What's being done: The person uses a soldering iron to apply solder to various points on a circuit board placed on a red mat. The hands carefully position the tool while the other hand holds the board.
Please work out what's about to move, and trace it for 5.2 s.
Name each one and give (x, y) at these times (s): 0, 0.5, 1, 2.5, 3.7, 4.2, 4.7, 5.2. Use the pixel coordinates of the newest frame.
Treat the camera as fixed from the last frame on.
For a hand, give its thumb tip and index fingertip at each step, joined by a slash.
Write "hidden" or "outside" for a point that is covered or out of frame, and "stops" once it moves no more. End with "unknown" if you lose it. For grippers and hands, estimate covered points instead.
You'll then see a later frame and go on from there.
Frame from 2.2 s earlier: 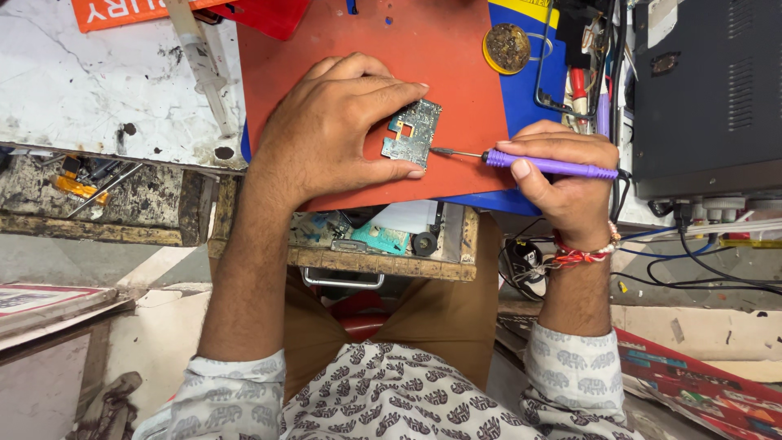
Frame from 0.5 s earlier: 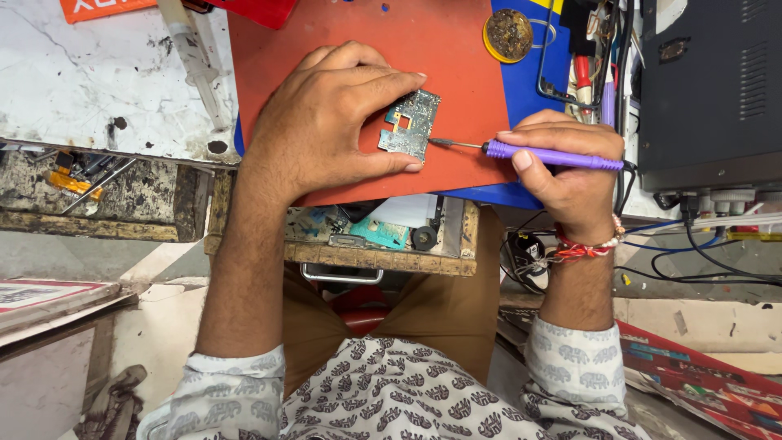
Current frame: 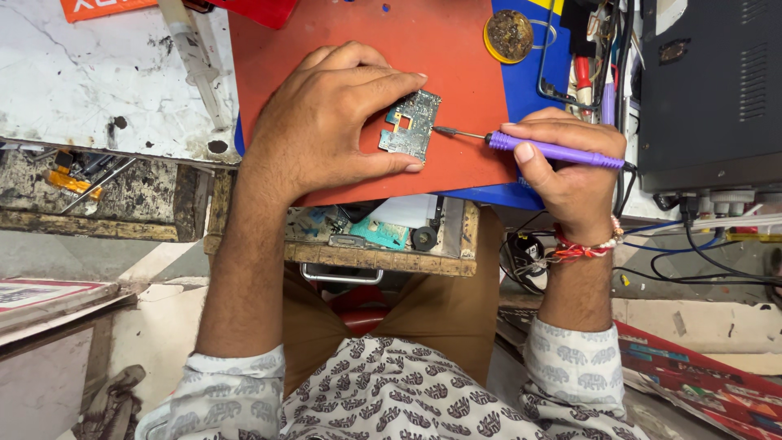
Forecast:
purple soldering iron: (539, 148) (536, 150) (541, 148) (564, 143) (569, 155) stops
small circuit board: (412, 125) (411, 126) (413, 123) (431, 123) (421, 123) stops
left hand: (412, 173)/(416, 81) (412, 174)/(416, 81) (411, 170)/(417, 77) (425, 166)/(399, 114) (432, 197)/(430, 146) (426, 196)/(430, 148) stops
right hand: (514, 145)/(510, 126) (512, 145)/(508, 127) (514, 144)/(510, 127) (532, 140)/(536, 120) (528, 156)/(529, 141) stops

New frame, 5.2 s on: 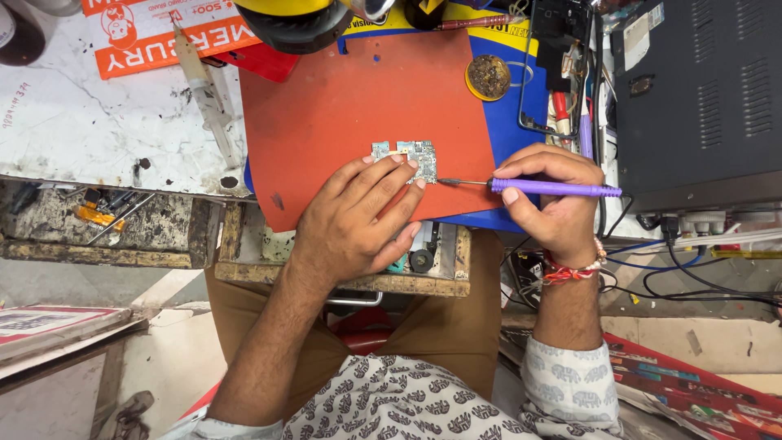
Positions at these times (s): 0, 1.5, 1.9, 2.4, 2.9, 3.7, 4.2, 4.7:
purple soldering iron: (541, 187) (543, 186) (542, 186) (543, 184) (554, 190) (583, 282) (498, 234) (502, 234)
small circuit board: (407, 161) (407, 161) (408, 161) (407, 161) (407, 161) (494, 190) (390, 152) (394, 155)
left hand: (414, 224)/(416, 183) (414, 225)/(418, 181) (415, 226)/(417, 183) (415, 224)/(417, 182) (416, 223)/(418, 184) (498, 255)/(503, 213) (411, 221)/(397, 161) (418, 233)/(408, 173)
right hand: (504, 188)/(503, 175) (504, 187)/(504, 173) (506, 186)/(505, 173) (505, 178)/(505, 171) (521, 177)/(521, 166) (578, 252)/(585, 236) (476, 209)/(488, 194) (475, 206)/(486, 199)

